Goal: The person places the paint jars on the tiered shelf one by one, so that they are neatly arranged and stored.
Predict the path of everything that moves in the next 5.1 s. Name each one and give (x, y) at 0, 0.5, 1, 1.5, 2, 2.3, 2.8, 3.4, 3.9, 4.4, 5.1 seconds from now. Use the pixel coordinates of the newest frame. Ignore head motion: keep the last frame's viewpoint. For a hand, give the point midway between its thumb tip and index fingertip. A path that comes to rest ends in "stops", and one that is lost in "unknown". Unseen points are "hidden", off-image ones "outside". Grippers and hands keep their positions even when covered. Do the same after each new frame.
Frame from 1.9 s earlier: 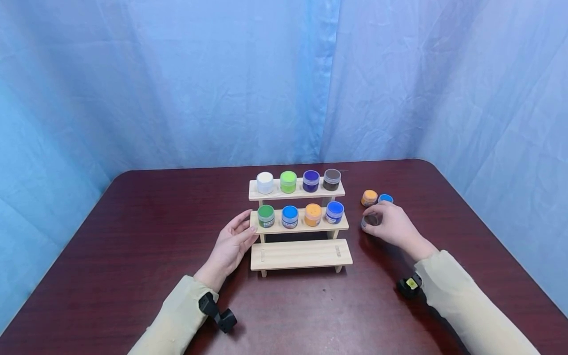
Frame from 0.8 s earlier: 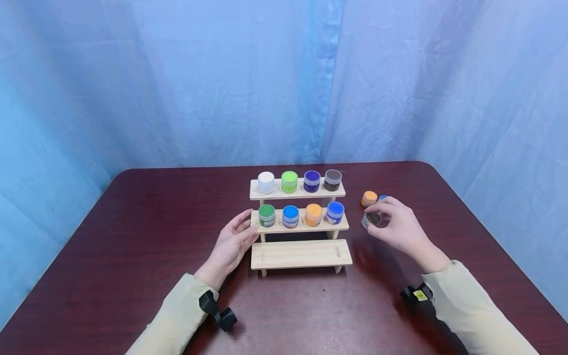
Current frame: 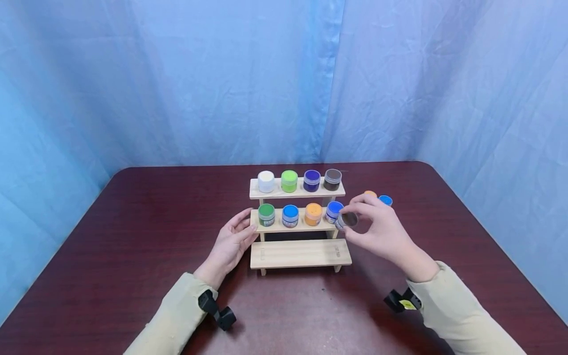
dark brown paint jar: (346, 220) (316, 230) (290, 241) (276, 251) (272, 254) stops
right hand: (347, 221) (315, 232) (289, 242) (274, 251) (270, 253) (269, 252) (269, 251) (269, 251) (283, 246) (304, 249) (334, 241)

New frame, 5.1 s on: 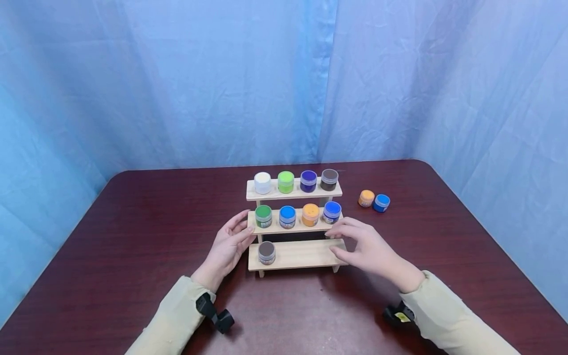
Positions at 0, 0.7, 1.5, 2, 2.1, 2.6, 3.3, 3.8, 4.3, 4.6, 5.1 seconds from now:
right hand: (332, 242) (358, 228) (382, 206) (385, 199) (385, 198) (382, 198) (381, 199) (381, 200) (381, 200) (384, 199) (391, 197)

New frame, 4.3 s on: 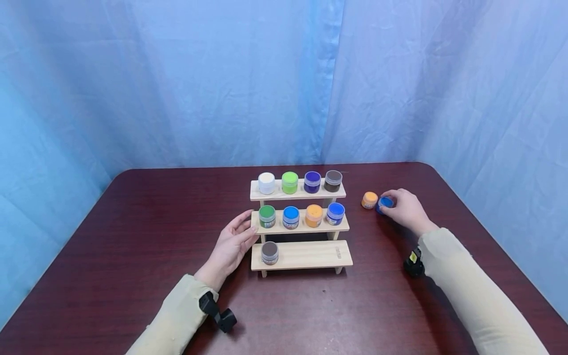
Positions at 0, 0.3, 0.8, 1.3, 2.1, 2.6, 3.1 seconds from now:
blue paint jar: (386, 204) (389, 204) (395, 204) (394, 205) (385, 209) (372, 206) hidden
right hand: (385, 202) (388, 201) (395, 200) (393, 202) (386, 205) (373, 205) unknown

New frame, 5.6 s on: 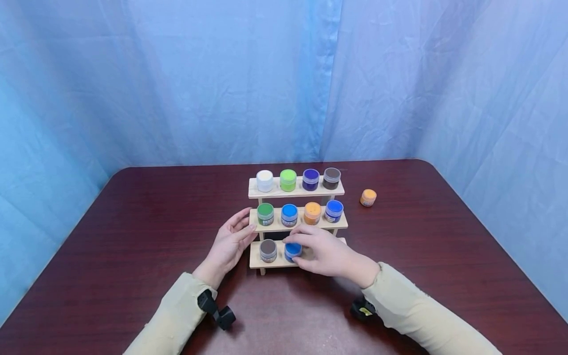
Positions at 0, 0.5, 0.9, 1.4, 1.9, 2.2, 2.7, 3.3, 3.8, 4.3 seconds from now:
right hand: (293, 250) (296, 247) (302, 245) (325, 239) (345, 240) (352, 239) (365, 230) (375, 212) (375, 198) (369, 194)

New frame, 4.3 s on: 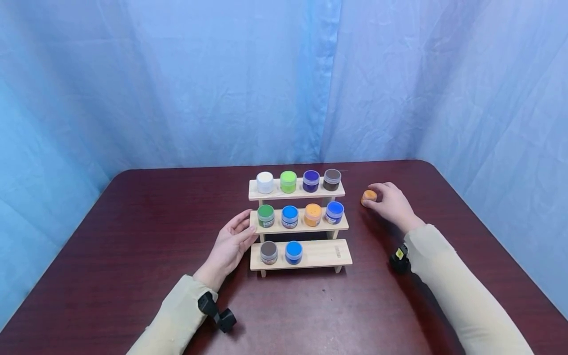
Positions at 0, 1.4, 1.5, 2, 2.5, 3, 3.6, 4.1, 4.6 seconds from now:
orange paint jar: (368, 198) (367, 199) (367, 199) (369, 197) (370, 204) (370, 209) (363, 211) (339, 230) (322, 244)
right hand: (370, 195) (368, 196) (368, 195) (368, 195) (371, 203) (371, 207) (364, 211) (340, 231) (324, 245)

